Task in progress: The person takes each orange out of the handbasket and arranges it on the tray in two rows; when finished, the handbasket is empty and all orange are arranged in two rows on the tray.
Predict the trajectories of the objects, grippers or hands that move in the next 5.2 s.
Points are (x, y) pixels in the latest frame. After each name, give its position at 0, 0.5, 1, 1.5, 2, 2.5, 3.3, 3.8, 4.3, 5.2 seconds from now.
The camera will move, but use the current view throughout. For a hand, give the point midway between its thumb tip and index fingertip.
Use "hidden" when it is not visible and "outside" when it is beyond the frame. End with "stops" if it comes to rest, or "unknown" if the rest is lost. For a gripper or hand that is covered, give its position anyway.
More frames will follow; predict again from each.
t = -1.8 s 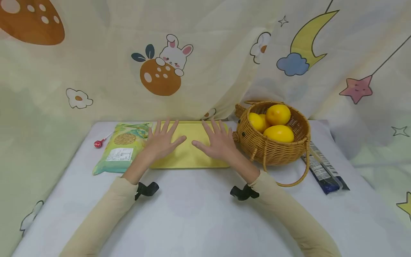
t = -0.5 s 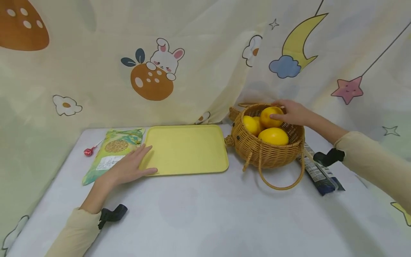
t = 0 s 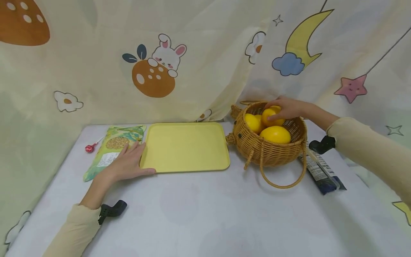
yellow orange: (272, 116) (272, 117) (269, 119) (271, 119) (251, 99) (191, 109) (157, 120) (156, 124) (153, 126) (151, 126)
right hand: (268, 113) (269, 116) (265, 118) (265, 118) (248, 98) (189, 109) (155, 121) (154, 125) (152, 124) (150, 138)

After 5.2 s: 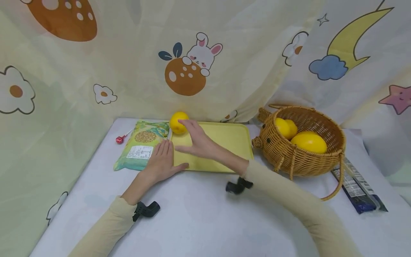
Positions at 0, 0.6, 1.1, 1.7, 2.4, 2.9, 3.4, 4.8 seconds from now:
yellow orange: (281, 128) (281, 128) (281, 128) (281, 128) (281, 128) (284, 128) (283, 127) (295, 112)
right hand: (179, 135) (266, 188) (293, 168) (312, 120) (285, 122) (280, 123) (277, 126) (295, 107)

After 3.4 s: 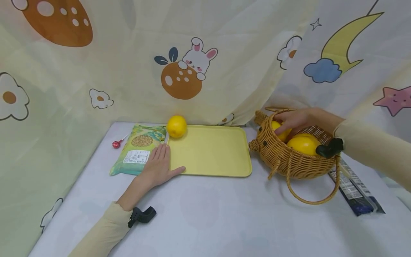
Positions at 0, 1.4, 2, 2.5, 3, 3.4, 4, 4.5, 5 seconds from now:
yellow orange: (279, 130) (291, 114) (268, 111) (248, 104) (228, 93) (207, 92) (202, 106) (197, 113) (197, 124)
right hand: (273, 129) (291, 110) (270, 102) (250, 94) (228, 82) (206, 82) (200, 98) (195, 106) (194, 117)

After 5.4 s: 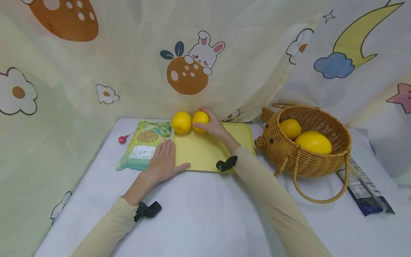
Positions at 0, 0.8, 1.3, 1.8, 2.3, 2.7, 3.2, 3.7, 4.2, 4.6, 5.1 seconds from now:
right hand: (197, 116) (196, 117) (195, 119) (194, 122) (212, 164) (247, 160) (282, 148) (304, 128) (304, 134) (299, 142) (298, 144)

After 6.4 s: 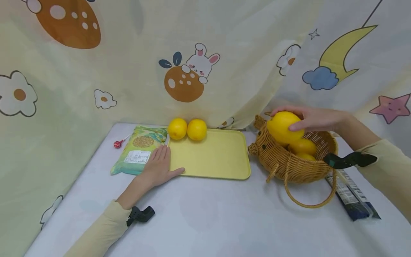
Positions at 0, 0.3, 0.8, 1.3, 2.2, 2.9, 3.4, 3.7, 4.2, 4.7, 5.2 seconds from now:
yellow orange: (286, 128) (263, 127) (232, 129) (221, 118) (213, 119) (217, 124) (217, 128) (218, 128) (218, 131) stops
right hand: (280, 122) (258, 117) (229, 117) (219, 109) (210, 111) (213, 118) (213, 122) (215, 121) (218, 124) stops

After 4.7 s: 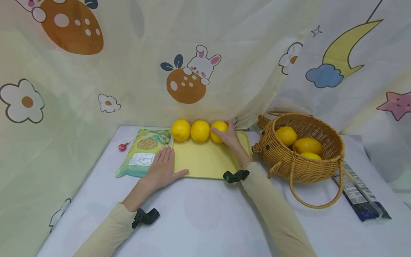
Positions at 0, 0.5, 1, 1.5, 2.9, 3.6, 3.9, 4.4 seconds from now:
right hand: (220, 124) (219, 125) (219, 123) (210, 152) (289, 119) (282, 127) (280, 131) (279, 132)

